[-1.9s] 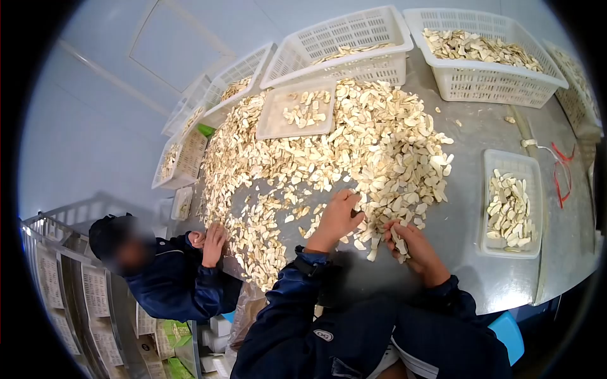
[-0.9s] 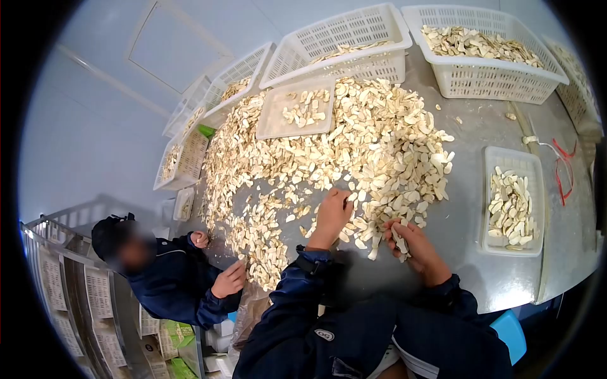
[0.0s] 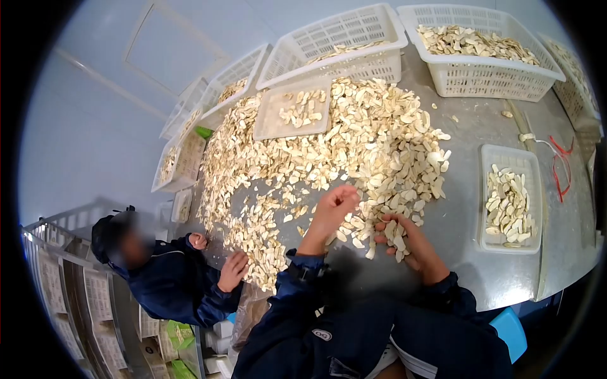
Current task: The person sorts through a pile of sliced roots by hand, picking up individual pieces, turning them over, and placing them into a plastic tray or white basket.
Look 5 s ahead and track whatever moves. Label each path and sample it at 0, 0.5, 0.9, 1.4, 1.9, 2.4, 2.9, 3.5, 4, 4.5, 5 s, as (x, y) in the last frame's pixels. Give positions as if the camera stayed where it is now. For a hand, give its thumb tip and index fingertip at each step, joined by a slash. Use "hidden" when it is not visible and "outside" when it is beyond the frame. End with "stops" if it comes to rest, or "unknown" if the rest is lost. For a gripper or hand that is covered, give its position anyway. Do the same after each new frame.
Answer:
handful of root slices: (396, 239) (396, 241) (392, 243) (394, 245) (445, 220) hidden hidden hidden hidden hidden hidden
pale root slice: hidden hidden hidden hidden hidden (365, 183) (360, 206) (355, 232) (368, 237) (373, 231) (378, 234)
left hand: (354, 196)/(357, 193) (358, 198)/(354, 193) (360, 191)/(360, 181) (364, 189)/(368, 181) (371, 194)/(371, 188) (361, 188)/(362, 179) (360, 214)/(361, 199) (352, 238)/(354, 226) (365, 244)/(367, 231) (373, 238)/(372, 224) (379, 235)/(382, 221)
right hand: (398, 215)/(383, 222) (396, 219)/(382, 225) (393, 221)/(379, 227) (393, 223)/(379, 231) (453, 199)/(439, 199) (494, 207)/(498, 196) (393, 275)/(393, 262) (399, 277)/(400, 270) (486, 211)/(477, 208) (382, 232)/(376, 226) (382, 233)/(378, 227)

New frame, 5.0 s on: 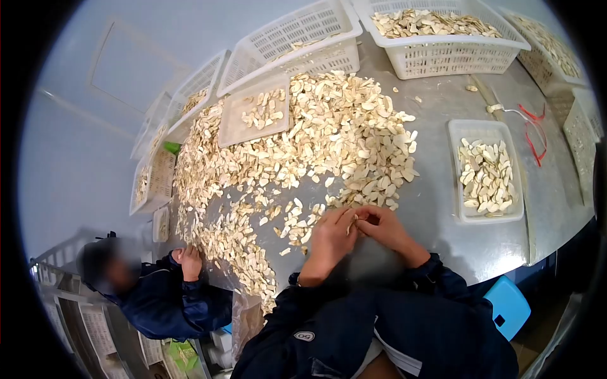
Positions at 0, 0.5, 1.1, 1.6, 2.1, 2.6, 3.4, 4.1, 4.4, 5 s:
handful of root slices: hidden hidden hidden (364, 222) (384, 209) (377, 212) (377, 216) (378, 217) (368, 226) (368, 229)
left hand: (354, 224)/(355, 210) (354, 227)/(354, 213) (344, 222)/(345, 209) (343, 219)/(348, 212) (326, 217)/(326, 213) (318, 220)/(312, 211) (317, 225)/(316, 217) (327, 216)/(329, 206) (330, 217)/(330, 211) (328, 208)/(327, 200)
right hand: (357, 222)/(352, 216) (355, 225)/(353, 222) (358, 220)/(355, 218) (365, 209)/(355, 212) (381, 196)/(372, 199) (374, 202)/(369, 201) (377, 198)/(366, 204) (378, 198)/(366, 206) (367, 205)/(354, 212) (360, 217)/(353, 218)

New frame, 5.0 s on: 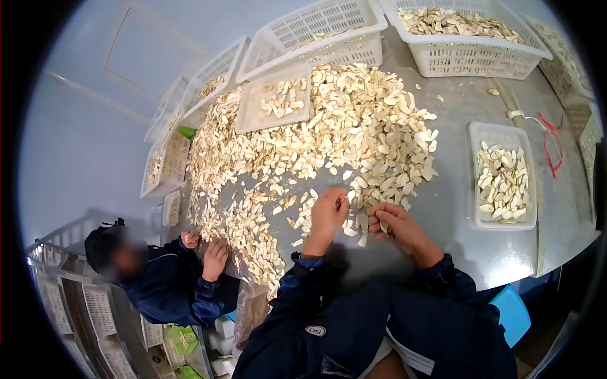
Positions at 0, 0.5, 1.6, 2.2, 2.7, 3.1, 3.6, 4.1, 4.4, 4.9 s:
handful of root slices: (384, 226) (386, 223) (383, 220) (382, 221) (386, 223) (388, 214) (387, 217) (392, 220) (388, 227) (381, 223)
pale root slice: hidden (357, 207) (368, 219) (369, 219) (379, 216) hidden hidden hidden hidden hidden
left hand: (345, 201)/(345, 194) (358, 213)/(355, 203) (372, 226)/(371, 218) (370, 228)/(368, 224) (339, 214)/(335, 212) (362, 226)/(358, 215) (343, 218)/(342, 213) (365, 245)/(360, 234) (355, 238)/(355, 231) (361, 230)/(364, 222)
right hand: (377, 212)/(370, 213) (382, 207)/(377, 207) (373, 217)/(371, 218) (371, 219)/(368, 220) (382, 209)/(375, 213) (385, 205)/(382, 208) (385, 205)/(378, 201) (387, 203)/(381, 205) (382, 208)/(377, 209) (368, 224)/(365, 221)

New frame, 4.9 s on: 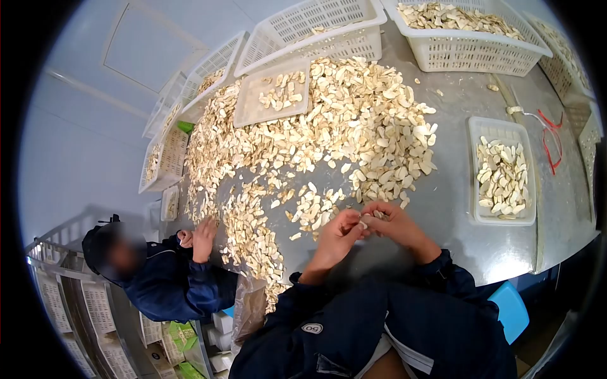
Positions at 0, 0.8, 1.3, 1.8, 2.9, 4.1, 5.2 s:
left hand: (359, 223)/(362, 215) (301, 218)/(300, 213) (309, 217)/(308, 212) (311, 222)/(308, 217) (314, 223)/(313, 217) (358, 222)/(361, 215) (360, 222)/(357, 207)
right hand: (366, 217)/(363, 215) (381, 200)/(378, 202) (381, 200)/(377, 202) (380, 200)/(377, 202) (380, 201)/(377, 203) (365, 219)/(362, 219) (365, 219)/(359, 216)

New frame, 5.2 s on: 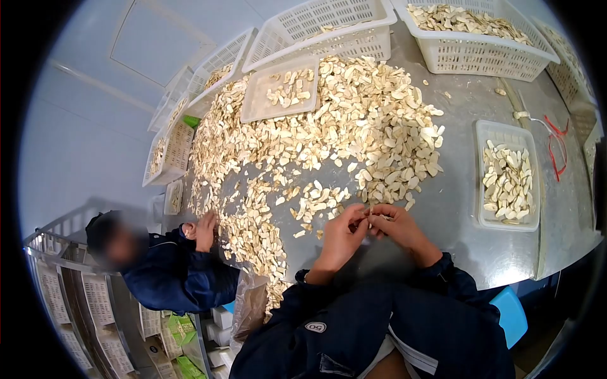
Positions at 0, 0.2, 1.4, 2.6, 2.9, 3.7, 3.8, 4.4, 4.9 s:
handful of root slices: (381, 219) (381, 219) (384, 228) (382, 226) (386, 226) (393, 221) (393, 220) (443, 192) (429, 196)
left hand: (365, 221)/(362, 207) (365, 221)/(361, 206) (301, 215)/(299, 206) (356, 214)/(359, 209) (353, 189)/(356, 180) (338, 192)/(341, 184) (341, 195)/(343, 187) (342, 203)/(344, 194) (339, 206)/(340, 198)
right hand: (371, 218)/(365, 215) (371, 218)/(364, 215) (375, 213)/(368, 211) (372, 216)/(370, 217) (374, 216)/(369, 212) (386, 203)/(379, 201) (386, 202)/(380, 200) (447, 168)/(442, 163) (428, 174)/(422, 170)

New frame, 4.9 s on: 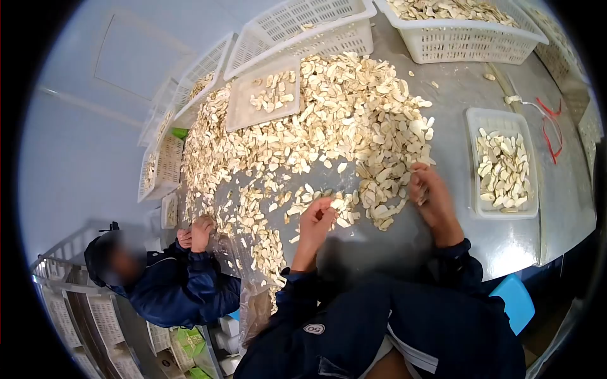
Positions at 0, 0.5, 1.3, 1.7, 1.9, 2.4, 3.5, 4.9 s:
handful of root slices: (422, 192) (388, 209) (383, 213) (386, 210) (386, 209) (386, 209) (395, 209) (400, 209)
pale root slice: (336, 204) (365, 207) (361, 215) hidden hidden hidden hidden hidden
pale root slice: hidden hidden hidden hidden (347, 199) (343, 199) (366, 196) hidden
left hand: (332, 209)/(332, 201) (359, 214)/(359, 203) (356, 220)/(357, 204) (329, 214)/(328, 205) (344, 208)/(342, 197) (346, 207)/(344, 202) (368, 206)/(362, 188) (366, 216)/(365, 203)
right hand: (419, 169)/(413, 165) (375, 208)/(374, 206) (370, 217)/(368, 212) (374, 212)/(370, 207) (375, 211)/(371, 208) (374, 211)/(371, 208) (387, 195)/(383, 193) (394, 191)/(388, 188)

